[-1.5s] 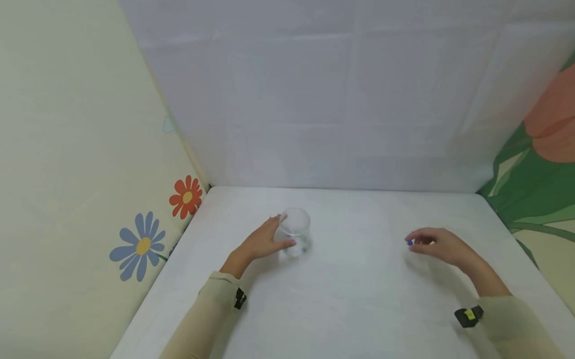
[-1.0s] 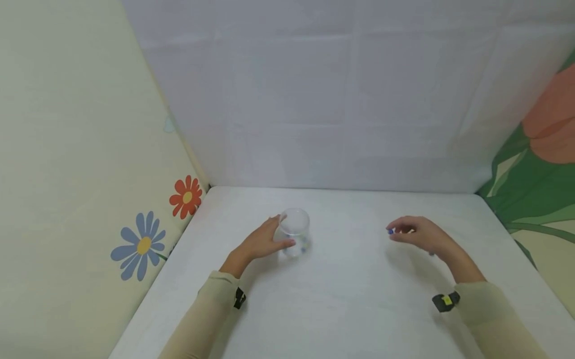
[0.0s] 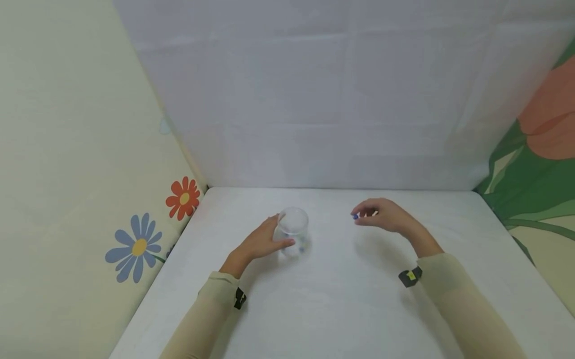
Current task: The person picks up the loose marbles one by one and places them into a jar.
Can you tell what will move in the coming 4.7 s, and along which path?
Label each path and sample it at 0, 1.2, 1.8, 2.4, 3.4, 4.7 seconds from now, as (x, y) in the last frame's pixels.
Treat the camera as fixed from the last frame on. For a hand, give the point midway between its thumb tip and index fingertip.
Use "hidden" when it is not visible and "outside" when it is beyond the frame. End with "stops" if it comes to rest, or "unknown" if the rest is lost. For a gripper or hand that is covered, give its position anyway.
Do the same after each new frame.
dark blue marble: (356, 216) (309, 208) (298, 212) hidden hidden hidden
right hand: (344, 219) (298, 211) (287, 215) (288, 213) (335, 206) (392, 225)

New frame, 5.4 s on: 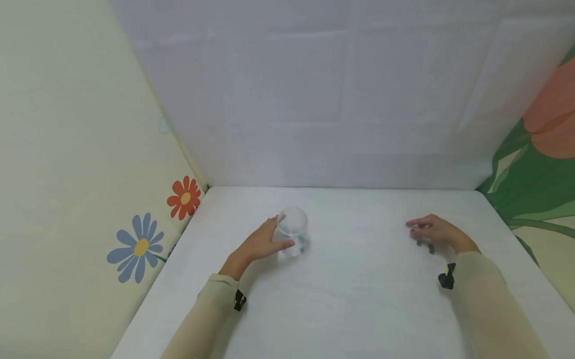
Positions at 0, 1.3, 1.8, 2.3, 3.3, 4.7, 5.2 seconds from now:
olive-brown marble: (412, 230) (409, 226) (400, 221) (381, 218) (349, 212) (290, 215) hidden
right hand: (398, 230) (397, 226) (387, 223) (372, 219) (340, 214) (282, 219) (285, 215)

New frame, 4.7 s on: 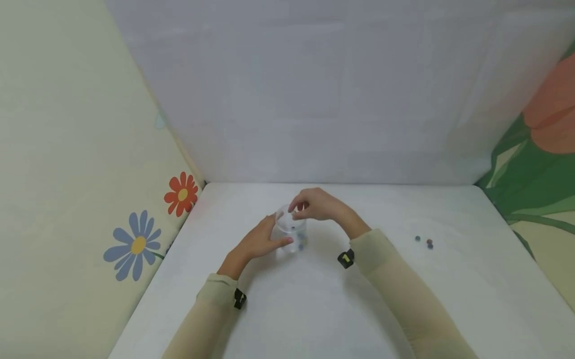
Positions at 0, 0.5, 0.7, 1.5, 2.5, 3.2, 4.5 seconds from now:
right hand: (282, 216) (285, 212) (295, 210) (346, 209) (388, 220) (413, 233) (419, 242)

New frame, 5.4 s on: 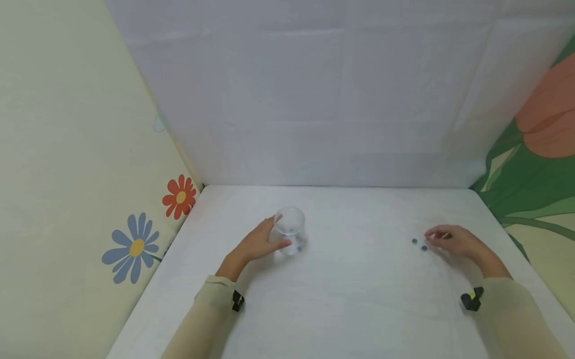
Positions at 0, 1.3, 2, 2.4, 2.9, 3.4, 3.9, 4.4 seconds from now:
reddish-brown marble: (428, 238) (403, 224) (379, 216) (363, 212) (343, 210) (322, 209) (303, 213) (294, 217)
right hand: (419, 239) (391, 225) (368, 217) (352, 213) (332, 210) (311, 209) (291, 214) (283, 219)

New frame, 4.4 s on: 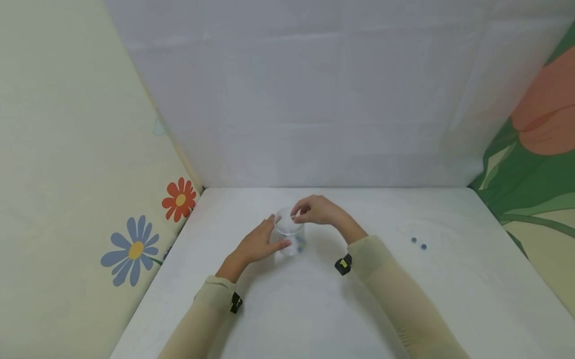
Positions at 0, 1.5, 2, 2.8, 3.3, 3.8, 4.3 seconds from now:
right hand: (283, 219) (310, 214) (334, 218) (367, 223) (393, 232) (409, 243) (411, 247)

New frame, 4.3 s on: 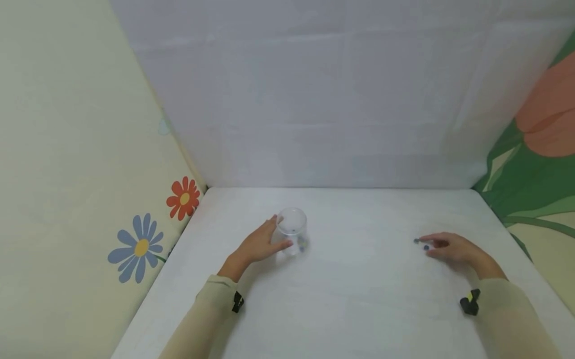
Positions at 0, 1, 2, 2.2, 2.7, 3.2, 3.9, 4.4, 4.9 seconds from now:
blue glass marble: (426, 247) (425, 240) (401, 226) (395, 222) (376, 213) (358, 210) (333, 206) (318, 205) (304, 208)
right hand: (414, 247) (415, 243) (389, 228) (383, 224) (366, 215) (346, 211) (322, 207) (307, 207) (293, 209)

